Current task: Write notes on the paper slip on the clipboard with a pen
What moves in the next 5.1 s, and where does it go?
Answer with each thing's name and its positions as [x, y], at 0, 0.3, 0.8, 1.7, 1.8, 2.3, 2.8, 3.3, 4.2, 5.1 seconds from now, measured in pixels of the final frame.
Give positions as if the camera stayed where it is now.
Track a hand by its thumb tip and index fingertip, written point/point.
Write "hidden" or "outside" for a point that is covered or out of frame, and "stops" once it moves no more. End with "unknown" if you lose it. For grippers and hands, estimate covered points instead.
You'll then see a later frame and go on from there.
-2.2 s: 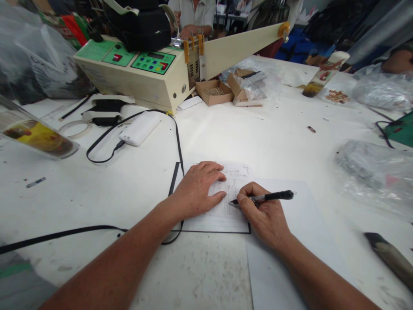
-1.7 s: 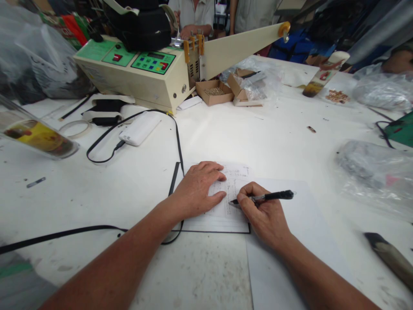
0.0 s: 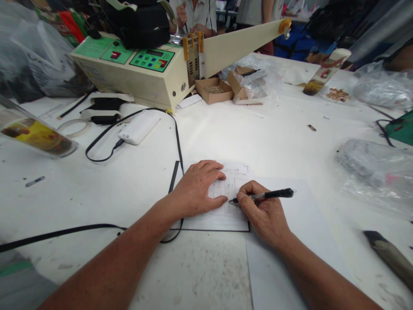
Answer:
black pen: [263, 196] [262, 197] [263, 197] [263, 196] [263, 196] [262, 196] [263, 196] [262, 192] [267, 209] [267, 209]
right hand: [239, 194]/[242, 203] [240, 194]/[242, 203] [240, 193]/[243, 204] [239, 193]/[242, 203] [240, 193]/[242, 202] [239, 193]/[242, 203] [241, 193]/[243, 203] [241, 188]/[246, 201] [241, 203]/[245, 215] [240, 204]/[245, 217]

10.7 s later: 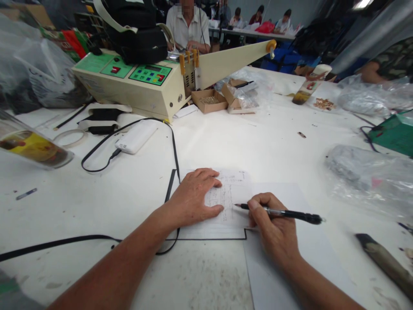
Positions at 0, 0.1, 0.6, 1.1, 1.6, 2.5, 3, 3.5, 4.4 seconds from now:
black pen: [279, 213] [291, 207] [319, 195] [309, 272] [328, 280] [310, 232] [319, 230] [313, 222] [318, 227]
left hand: [219, 208]/[221, 188] [218, 207]/[220, 188] [218, 200]/[219, 186] [223, 200]/[222, 186] outside/[290, 280] [286, 285]/[279, 258] [286, 286]/[284, 258] [285, 287]/[281, 257] [289, 289]/[283, 259]
right hand: [251, 199]/[252, 212] [264, 191]/[261, 203] [292, 182]/[279, 181] [291, 259]/[287, 232] [307, 257]/[300, 232] [284, 218]/[284, 228] [294, 212]/[297, 224] [291, 210]/[287, 208] [291, 212]/[291, 222]

